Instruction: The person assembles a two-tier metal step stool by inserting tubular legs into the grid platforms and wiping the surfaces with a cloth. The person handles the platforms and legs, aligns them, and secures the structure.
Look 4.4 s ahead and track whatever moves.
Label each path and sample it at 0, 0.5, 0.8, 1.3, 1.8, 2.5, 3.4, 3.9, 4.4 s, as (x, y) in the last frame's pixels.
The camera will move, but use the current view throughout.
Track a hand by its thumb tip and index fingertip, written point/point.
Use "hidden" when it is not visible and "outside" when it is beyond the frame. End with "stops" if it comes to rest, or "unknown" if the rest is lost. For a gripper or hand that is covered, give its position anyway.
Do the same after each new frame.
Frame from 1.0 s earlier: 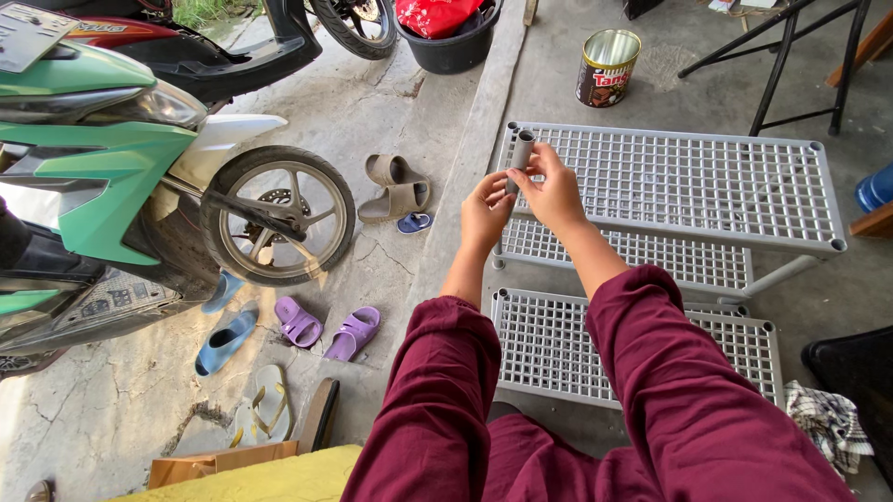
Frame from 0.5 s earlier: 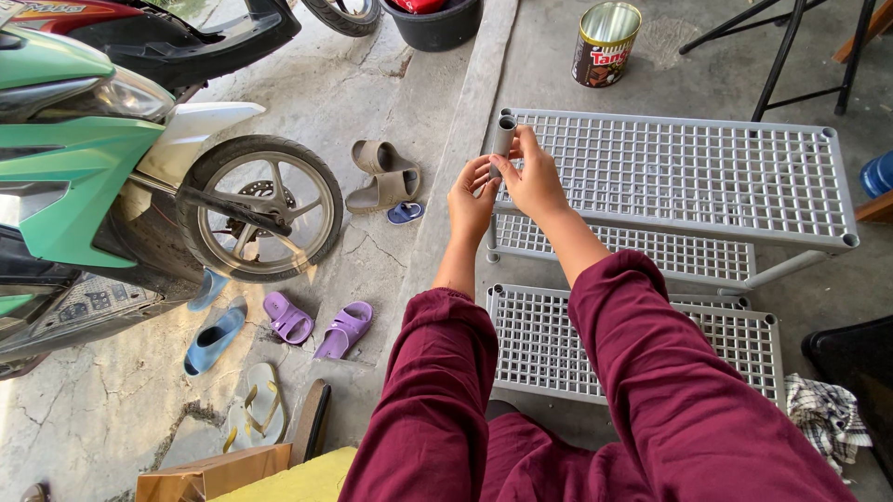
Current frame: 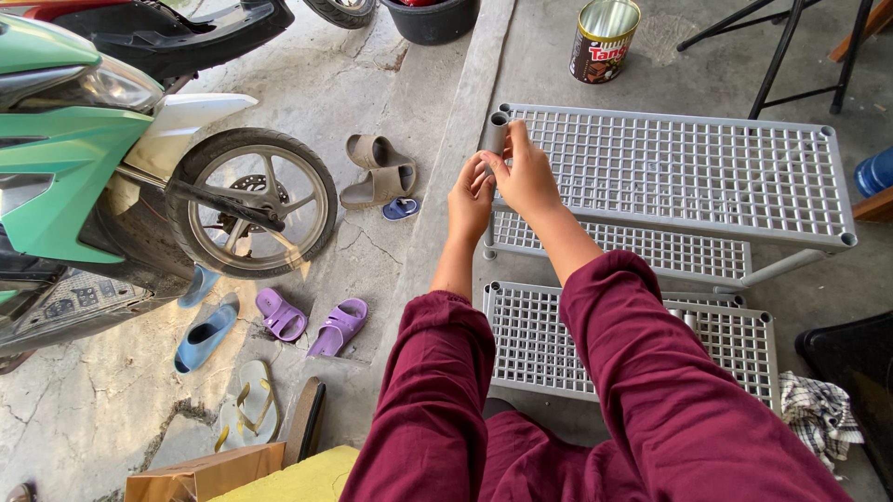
gray tubular leg: (495, 146) (490, 147) (485, 150) (489, 150) (474, 145) stops
gray tubular leg: hidden (695, 338) (695, 338) (695, 338) (695, 338) (695, 358) (651, 216) (558, 79) (516, 45)
left hand: (490, 180)/(483, 152) (487, 182)/(482, 154) (483, 183)/(479, 158) (486, 187)/(480, 160) (547, 329)/(537, 306) (668, 374)/(646, 355) (634, 244)/(630, 222) (538, 163)/(523, 138) (546, 157)/(507, 124)
right hand: (480, 153)/(501, 137) (479, 155)/(502, 140) (476, 158)/(495, 145) (475, 160)/(498, 147) (646, 332)/(661, 318) (684, 391)/(699, 370) (641, 226)/(655, 205) (556, 89)/(575, 72) (512, 61)/(522, 46)

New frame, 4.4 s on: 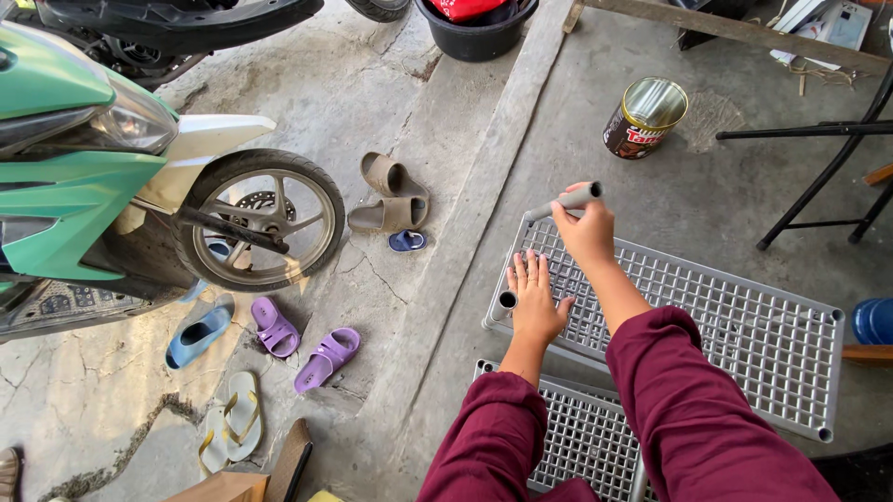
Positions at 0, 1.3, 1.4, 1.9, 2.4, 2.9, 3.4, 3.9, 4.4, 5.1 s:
gray tubular leg: (564, 204) (547, 193) stops
gray tubular leg: outside outside outside outside outside (868, 483) outside outside outside outside
left hand: (572, 301)/(538, 257) (565, 304)/(533, 260) (564, 306)/(534, 264) (625, 438)/(611, 401) outside (776, 488)/(778, 457) (851, 358)/(857, 334) (850, 340)/(870, 295) (841, 353)/(865, 289) (833, 350)/(854, 289)
right hand: (555, 205)/(569, 191) (671, 379)/(690, 372) (696, 408)/(720, 404) outside/(716, 494) outside (815, 462)/(837, 444) outside outside outside outside

